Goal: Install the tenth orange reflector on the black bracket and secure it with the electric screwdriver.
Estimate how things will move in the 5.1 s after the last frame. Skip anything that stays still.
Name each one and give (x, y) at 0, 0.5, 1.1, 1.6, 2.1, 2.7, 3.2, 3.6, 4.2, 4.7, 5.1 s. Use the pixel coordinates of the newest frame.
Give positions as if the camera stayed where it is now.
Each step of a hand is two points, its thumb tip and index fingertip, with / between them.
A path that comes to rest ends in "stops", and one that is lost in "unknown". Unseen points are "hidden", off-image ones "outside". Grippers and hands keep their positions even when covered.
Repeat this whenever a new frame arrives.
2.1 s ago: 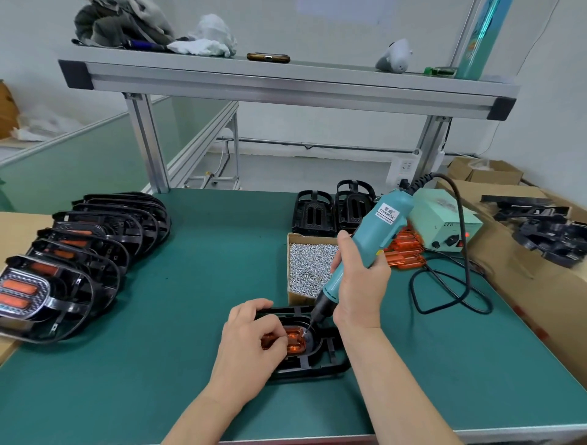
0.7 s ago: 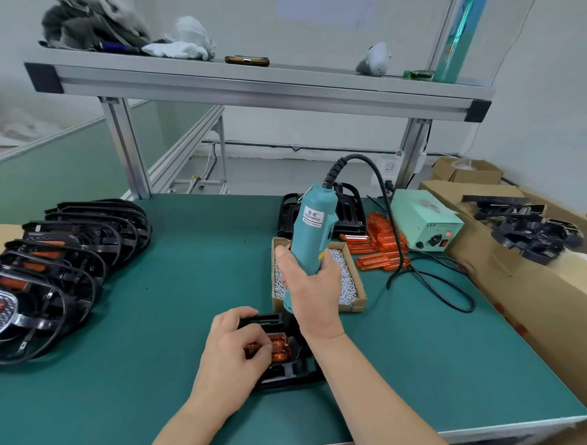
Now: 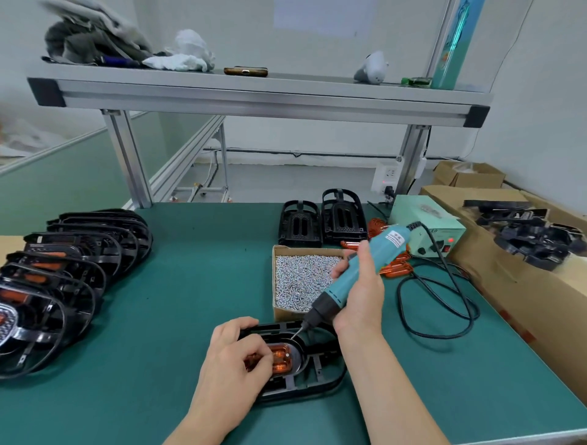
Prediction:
teal electric screwdriver: (356, 273) (361, 276) (360, 277) (354, 275) (354, 275) (354, 274) (336, 271) (319, 277) (314, 280) stops
small silver screw: hidden hidden hidden hidden (297, 284) (243, 328) (246, 324) stops
left hand: (267, 360)/(269, 367) (277, 349)/(280, 354) (292, 283)/(299, 279) (290, 287)/(289, 292) (288, 283)/(300, 281) (237, 336)/(246, 331) (242, 326)/(249, 330) (245, 329)/(251, 335) (239, 327)/(244, 334) stops
right hand: (358, 241)/(347, 253) (369, 245)/(354, 256) (372, 247)/(350, 255) (365, 246)/(345, 255) (364, 247)/(345, 255) (357, 245)/(344, 253) (335, 239)/(330, 247) (323, 244)/(320, 255) (319, 249)/(313, 260) stops

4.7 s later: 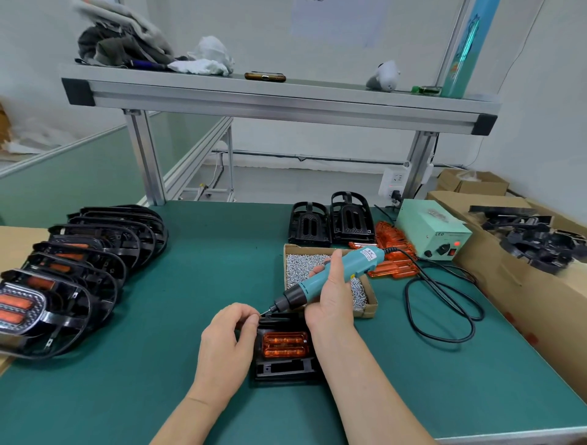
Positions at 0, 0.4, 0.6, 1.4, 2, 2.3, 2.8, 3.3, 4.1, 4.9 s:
teal electric screwdriver: (327, 278) (327, 278) (325, 278) (339, 258) (316, 255) (310, 254) (291, 251) (293, 253) (309, 257) (333, 276)
small silver screw: (260, 315) (261, 315) (259, 316) (272, 331) hidden hidden hidden hidden hidden hidden
left hand: (252, 317)/(259, 323) (255, 320)/(261, 322) (254, 321)/(259, 323) (251, 327)/(262, 296) (292, 379)/(255, 283) stops
right hand: (331, 248)/(324, 260) (331, 248)/(324, 258) (329, 249)/(323, 260) (326, 235)/(330, 243) (296, 241)/(301, 248) (286, 241)/(293, 248) (266, 241)/(275, 248) (265, 248)/(275, 257) (283, 246)/(288, 259) (338, 264)/(338, 266)

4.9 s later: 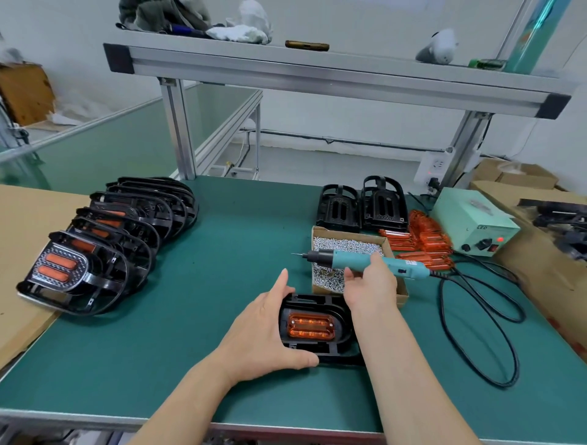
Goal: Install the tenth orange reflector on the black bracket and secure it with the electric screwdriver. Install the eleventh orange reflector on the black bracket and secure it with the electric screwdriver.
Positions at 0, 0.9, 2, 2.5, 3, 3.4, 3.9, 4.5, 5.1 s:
black bracket with orange reflector: (327, 328) (324, 324) (292, 276) (260, 250) (239, 242) (246, 226) (247, 224) (246, 218) (245, 218)
left hand: (318, 358)/(285, 265) (309, 346)/(285, 266) (244, 269)/(258, 262) (252, 277)/(267, 293) (231, 265)/(243, 277) (237, 248)/(248, 257) (238, 233)/(244, 238) (237, 229)/(237, 234) (232, 233)/(239, 239)
right hand: (369, 251)/(368, 252) (382, 261)/(366, 271) (334, 265)/(328, 269) (298, 268)/(296, 263) (268, 286)/(274, 277) (277, 294)/(271, 292) (279, 292)/(271, 286) stops

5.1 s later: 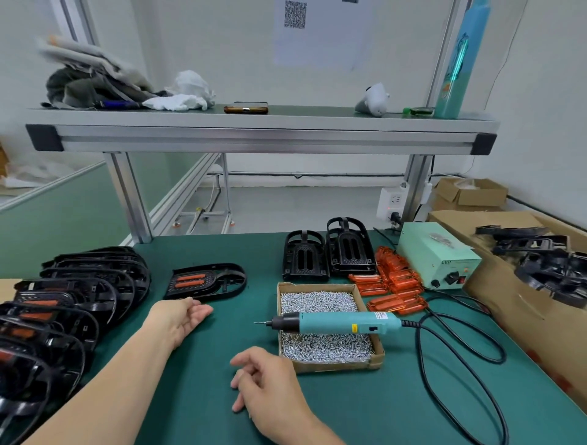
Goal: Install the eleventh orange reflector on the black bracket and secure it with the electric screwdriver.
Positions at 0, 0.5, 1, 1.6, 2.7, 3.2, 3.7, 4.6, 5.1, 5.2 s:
black plastic bracket: (305, 254) (305, 254) (305, 254) (305, 254) (305, 254) (302, 255) (301, 247) (279, 311) (271, 334) (257, 317)
left hand: (191, 300)/(200, 305) (192, 343)/(204, 330) (208, 347)/(214, 353) (207, 347)/(212, 355) (208, 346)/(213, 353) (207, 347)/(213, 353) (206, 347)/(213, 354) (242, 364)/(220, 326) (246, 362)/(248, 357) (226, 354)/(232, 360)
right hand: (246, 371)/(231, 365) (243, 373)/(231, 371) (268, 313)/(257, 309) (336, 268)/(330, 261) (333, 271)/(327, 260) (318, 272)/(324, 272) (316, 259)/(325, 260) (310, 336)/(318, 337) (305, 361)/(301, 328) (319, 350)/(319, 312)

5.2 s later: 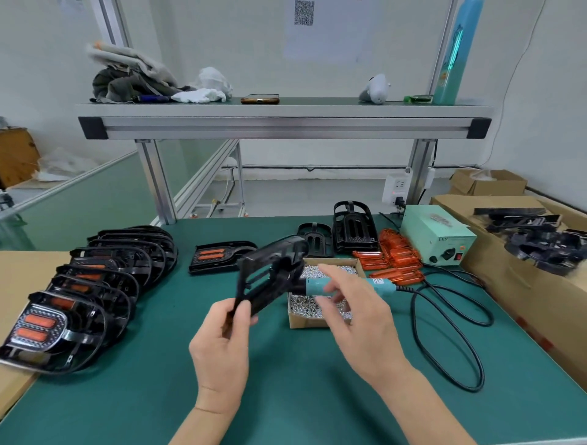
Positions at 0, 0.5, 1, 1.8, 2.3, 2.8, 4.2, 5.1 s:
black plastic bracket: (270, 273) (293, 317) (302, 342) (303, 357) (301, 358) (302, 358) (296, 363) (296, 363)
left hand: (244, 301)/(250, 304) (246, 330)/(255, 341) (251, 350)/(238, 371) (271, 331)/(271, 323) (246, 336)/(266, 318) (246, 337)/(266, 320) (270, 329)/(264, 305) (284, 342)/(274, 320)
right hand: (321, 299)/(320, 268) (333, 304)/(335, 287) (342, 320)/(338, 319) (353, 309)/(352, 311) (390, 267)/(376, 257) (391, 277)/(375, 268) (291, 332)/(288, 303) (280, 330)/(284, 305)

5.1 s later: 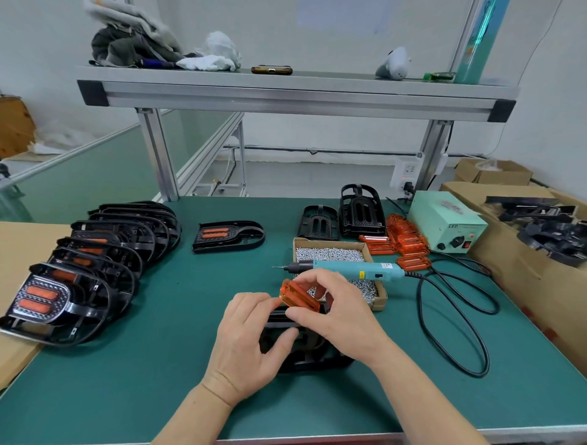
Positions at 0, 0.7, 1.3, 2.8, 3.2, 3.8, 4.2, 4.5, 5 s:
teal electric screwdriver: (344, 270) (344, 270) (344, 270) (344, 270) (344, 270) (344, 270) (346, 263) (368, 255) (382, 246)
orange reflector: (301, 295) (300, 301) (296, 306) (288, 333) (290, 336) (290, 335) (289, 337) stops
left hand: (291, 322)/(281, 301) (287, 315)/(273, 295) (282, 316)/(273, 293) (277, 324)/(266, 292) (279, 327)/(269, 292) (286, 323)/(265, 283) (289, 326)/(259, 282) (287, 278)/(291, 267) (322, 282)/(323, 283)
right hand: (289, 311)/(293, 285) (304, 314)/(305, 284) (308, 319)/(305, 289) (294, 340)/(294, 314) (306, 324)/(298, 326) (337, 269)/(334, 273) (341, 246)/(329, 256) (348, 241)/(356, 244) (377, 220)/(367, 228)

